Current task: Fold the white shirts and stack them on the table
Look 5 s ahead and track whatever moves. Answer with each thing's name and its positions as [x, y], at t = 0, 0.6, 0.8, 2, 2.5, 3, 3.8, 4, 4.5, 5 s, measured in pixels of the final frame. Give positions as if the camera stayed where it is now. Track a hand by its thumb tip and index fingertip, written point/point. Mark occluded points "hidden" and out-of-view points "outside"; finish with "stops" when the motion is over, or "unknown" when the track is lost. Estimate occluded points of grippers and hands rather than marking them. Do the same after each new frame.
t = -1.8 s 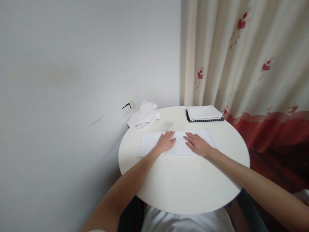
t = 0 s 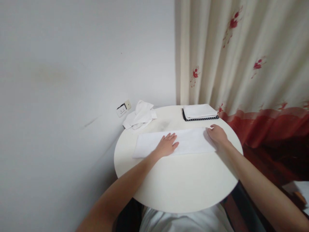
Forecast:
folded white shirt: [178, 142] [179, 142] [178, 141] [183, 138] [177, 142] [171, 141] [169, 141] [167, 141] [166, 144] [167, 144]
right hand: [208, 129]/[210, 127] [204, 134]/[206, 129] [204, 134]/[204, 127] [195, 116]/[188, 105] [182, 117]/[176, 107] [157, 141]/[154, 127] [182, 130]/[178, 126] [178, 132]/[175, 127] [174, 136]/[173, 129] [175, 137]/[173, 129]

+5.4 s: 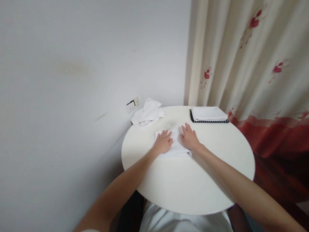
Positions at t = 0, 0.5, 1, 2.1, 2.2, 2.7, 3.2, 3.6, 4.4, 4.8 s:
left hand: [171, 139]/[171, 132] [171, 139]/[171, 133] [171, 139]/[171, 132] [171, 139]/[171, 132] [171, 139]/[171, 132] [172, 139]/[171, 133] [171, 140]/[171, 133] [162, 134]/[160, 129] [160, 141]/[158, 142] [163, 137]/[164, 127]
right hand: [180, 135]/[180, 127] [185, 131]/[187, 129] [185, 152]/[181, 136] [185, 133]/[183, 128] [178, 133]/[177, 128] [186, 129]/[188, 126] [179, 148]/[178, 139] [192, 139]/[190, 136] unknown

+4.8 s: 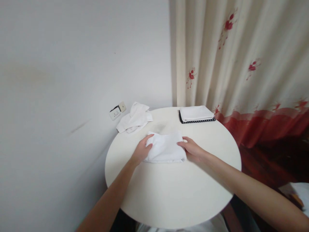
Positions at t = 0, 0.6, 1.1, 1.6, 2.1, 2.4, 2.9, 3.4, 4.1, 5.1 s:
folded white shirt: [165, 148] [191, 110] [196, 108] [196, 111] [194, 112] [195, 108] [196, 111] stops
left hand: [151, 144]/[152, 134] [177, 110]/[175, 101] [185, 108]/[182, 103] [184, 109]/[183, 104] [188, 107]/[188, 106] [180, 104]/[180, 103] [160, 130]/[163, 127] [152, 131]/[155, 128] [124, 131]/[124, 130] [132, 125]/[129, 119]
right hand: [177, 143]/[178, 138] [199, 108]/[199, 103] [202, 104]/[204, 101] [202, 105]/[207, 101] [196, 107]/[196, 106] [188, 109]/[187, 109] [172, 136]/[170, 130] [180, 137]/[174, 131] [183, 136]/[176, 130] [180, 134]/[175, 132]

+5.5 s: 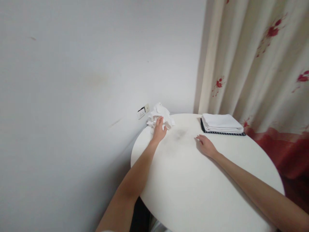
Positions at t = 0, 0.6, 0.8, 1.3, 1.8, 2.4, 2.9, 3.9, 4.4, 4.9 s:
white collared shirt: [161, 116] [166, 115] [170, 115] [173, 123] [176, 126] [174, 128] [176, 132] [182, 137] [184, 139] [184, 138]
left hand: [165, 126]/[164, 117] [176, 131]/[178, 121] [179, 130]/[180, 120] [187, 137]/[194, 132] [191, 141]/[196, 140] [179, 135]/[180, 126] [189, 142]/[199, 136] [168, 129]/[168, 122] [181, 132]/[185, 132] [201, 154]/[206, 154]
right hand: [200, 142]/[195, 139] [200, 142]/[196, 138] [199, 141]/[197, 137] [208, 132]/[205, 131] [200, 136]/[196, 134] [187, 153]/[181, 145] [206, 132]/[202, 133] [199, 139]/[196, 146] [202, 134]/[199, 133] [197, 138]/[197, 129]

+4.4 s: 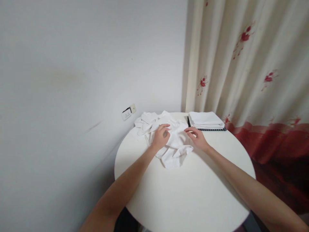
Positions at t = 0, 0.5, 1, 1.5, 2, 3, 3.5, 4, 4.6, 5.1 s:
white collared shirt: [171, 139] [171, 138] [173, 140] [173, 141] [170, 140] [178, 140] [188, 141] [183, 141] stops
left hand: [167, 133]/[171, 132] [186, 152]/[190, 153] [176, 142]/[179, 133] [161, 126]/[163, 125] [143, 120]/[143, 120] [171, 135]/[171, 129] [166, 143]/[172, 134] [138, 127]/[137, 120] [159, 133]/[161, 133] [126, 128]/[123, 120]
right hand: [187, 133]/[184, 133] [183, 137]/[182, 128] [185, 136]/[183, 129] [183, 137]/[181, 130] [179, 141]/[176, 135] [211, 120]/[210, 120] unknown

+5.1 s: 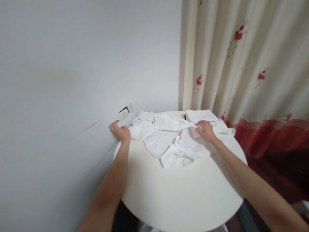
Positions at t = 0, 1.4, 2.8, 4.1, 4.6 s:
white collared shirt: [179, 139] [178, 148] [178, 148] [177, 161] [179, 160]
left hand: [123, 128]/[120, 121] [159, 179]/[167, 175] [168, 192]/[176, 173] [146, 138]/[149, 138] [160, 129]/[159, 125]
right hand: [196, 129]/[195, 126] [191, 175]/[191, 176] [196, 190]/[187, 176] [186, 117]/[186, 120] [202, 113]/[201, 114]

